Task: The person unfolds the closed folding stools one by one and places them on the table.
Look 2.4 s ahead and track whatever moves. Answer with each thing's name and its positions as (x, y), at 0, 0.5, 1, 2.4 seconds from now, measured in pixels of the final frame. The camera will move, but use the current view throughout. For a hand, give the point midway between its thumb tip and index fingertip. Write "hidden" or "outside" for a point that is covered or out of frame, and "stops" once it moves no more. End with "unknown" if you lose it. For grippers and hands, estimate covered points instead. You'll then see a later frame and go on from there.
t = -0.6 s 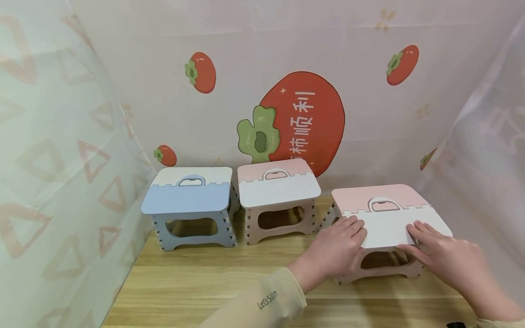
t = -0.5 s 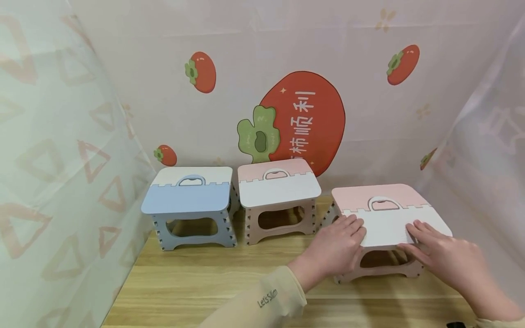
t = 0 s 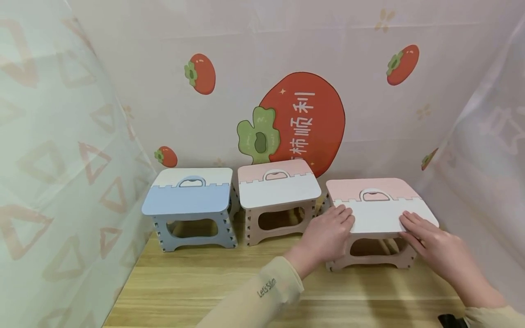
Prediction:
pink and white folding stool: (376, 219) (367, 208) (360, 201) (352, 195)
left hand: (349, 226) (344, 223) (341, 223) (333, 220)
right hand: (397, 228) (385, 216) (379, 209) (368, 201)

